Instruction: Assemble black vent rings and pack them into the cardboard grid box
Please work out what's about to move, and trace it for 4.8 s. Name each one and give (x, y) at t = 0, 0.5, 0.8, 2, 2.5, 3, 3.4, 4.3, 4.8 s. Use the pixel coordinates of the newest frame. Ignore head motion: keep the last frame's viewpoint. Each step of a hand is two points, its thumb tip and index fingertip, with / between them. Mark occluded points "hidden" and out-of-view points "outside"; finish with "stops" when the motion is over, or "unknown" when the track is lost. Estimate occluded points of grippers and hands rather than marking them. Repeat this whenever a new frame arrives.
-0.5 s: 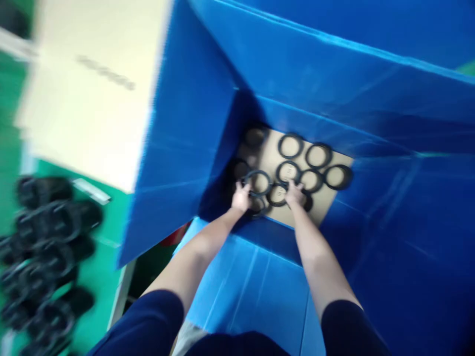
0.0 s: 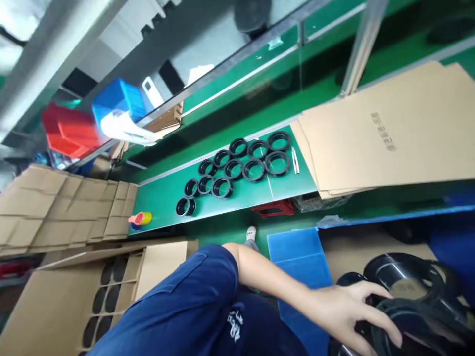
bunch of black vent rings: (405, 302) (163, 179) (144, 194) hidden hidden hidden hidden (161, 194) (161, 194)
bunch of black vent rings: hidden (208, 171) (164, 174) (183, 180) stops
pair of black vent rings: hidden hidden hidden (415, 243) (415, 243) (415, 243) (416, 256) (233, 232) (198, 212)
pair of black vent rings: (462, 332) (462, 332) (462, 332) (462, 332) (462, 332) (459, 328) (419, 312) (296, 243) (229, 206)
left hand: outside/(397, 354) (172, 192)/(171, 183) (149, 196)/(150, 191) (188, 212)/(186, 206) (243, 227)/(252, 220) (390, 239)/(411, 229) (400, 267)/(412, 264) (233, 251)/(236, 244) (204, 217)/(207, 214)

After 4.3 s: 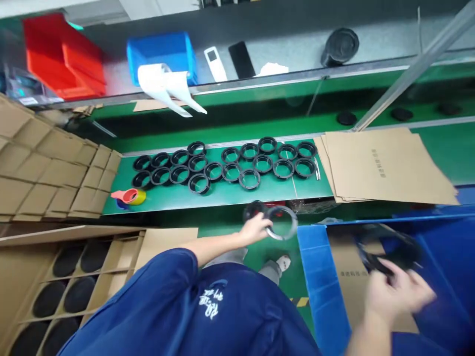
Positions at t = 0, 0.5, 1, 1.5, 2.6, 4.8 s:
pair of black vent rings: (270, 219) (220, 197) (214, 195) (157, 204) (166, 194) (166, 194)
pair of black vent rings: (311, 234) (266, 194) (224, 143) (219, 150) (224, 148) (224, 148)
brown cardboard sheet: (364, 287) (364, 287) (364, 287) (364, 287) (364, 287) outside
left hand: (271, 235)/(272, 229) (227, 202)/(227, 201) (208, 210)/(218, 195) (170, 202)/(169, 191) (191, 205)/(189, 196) (312, 183)/(316, 185)

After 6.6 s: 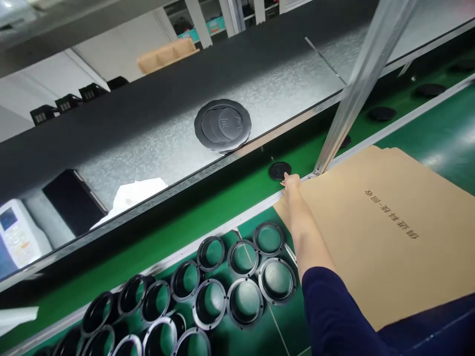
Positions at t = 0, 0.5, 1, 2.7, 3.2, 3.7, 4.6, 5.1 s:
blue corrugated plastic box: (430, 334) (430, 334) (430, 334) (430, 334) outside hidden outside outside
round black vent cover: hidden (252, 236) (249, 297) stops
slim metal cutter: (291, 254) (291, 254) (291, 254) outside hidden hidden hidden hidden

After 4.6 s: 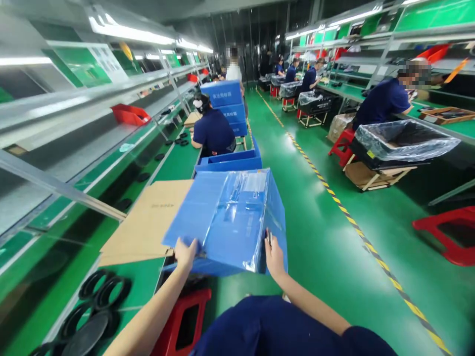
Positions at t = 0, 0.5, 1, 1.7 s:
blue corrugated plastic box: (226, 220) (226, 209) (243, 206) (249, 211)
slim metal cutter: (269, 238) (255, 211) (256, 201) (279, 223)
left hand: (201, 235)/(197, 232) (238, 234)/(232, 219) (240, 228)/(233, 216) (232, 229)/(221, 219)
right hand: (266, 238)/(264, 232) (256, 218)/(254, 214) (259, 207)/(254, 203) (283, 228)/(277, 226)

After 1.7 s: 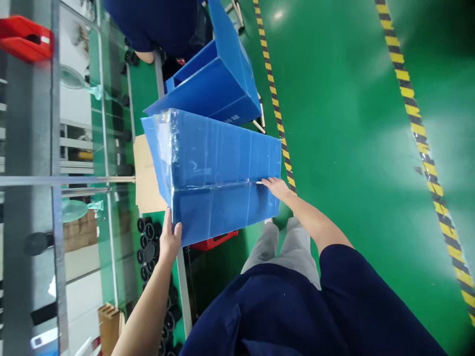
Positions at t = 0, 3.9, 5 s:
blue corrugated plastic box: (215, 178) hidden (135, 217)
slim metal cutter: (260, 183) (321, 182) (168, 230)
right hand: (268, 185)/(262, 181) (319, 176)/(321, 179) (159, 231)/(171, 226)

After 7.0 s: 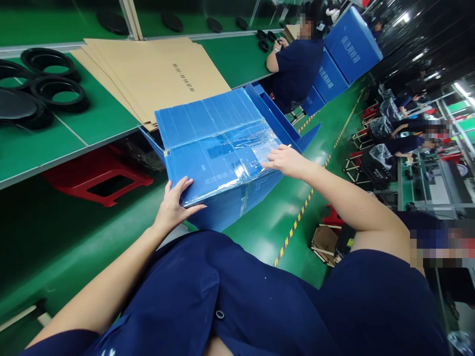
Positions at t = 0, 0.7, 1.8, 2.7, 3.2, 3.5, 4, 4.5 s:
blue corrugated plastic box: (219, 155) (224, 160) (222, 161) (222, 158) (226, 162) (224, 159) (240, 167) (216, 148)
slim metal cutter: (266, 166) (286, 160) (294, 159) (206, 201) (247, 190) (268, 138) (66, 106) (60, 101)
left hand: (204, 206)/(187, 178) (204, 208)/(188, 181) (206, 207)/(194, 182) (212, 212)/(204, 184) (217, 213)/(210, 183) (212, 214)/(206, 182) (219, 224)/(230, 213) (194, 212)/(205, 191)
right hand: (271, 163)/(266, 167) (289, 159)/(280, 162) (301, 156)/(291, 160) (224, 193)/(224, 196) (259, 183)/(257, 187) (282, 141)/(272, 143) (95, 117)/(96, 111) (245, 161)/(241, 154)

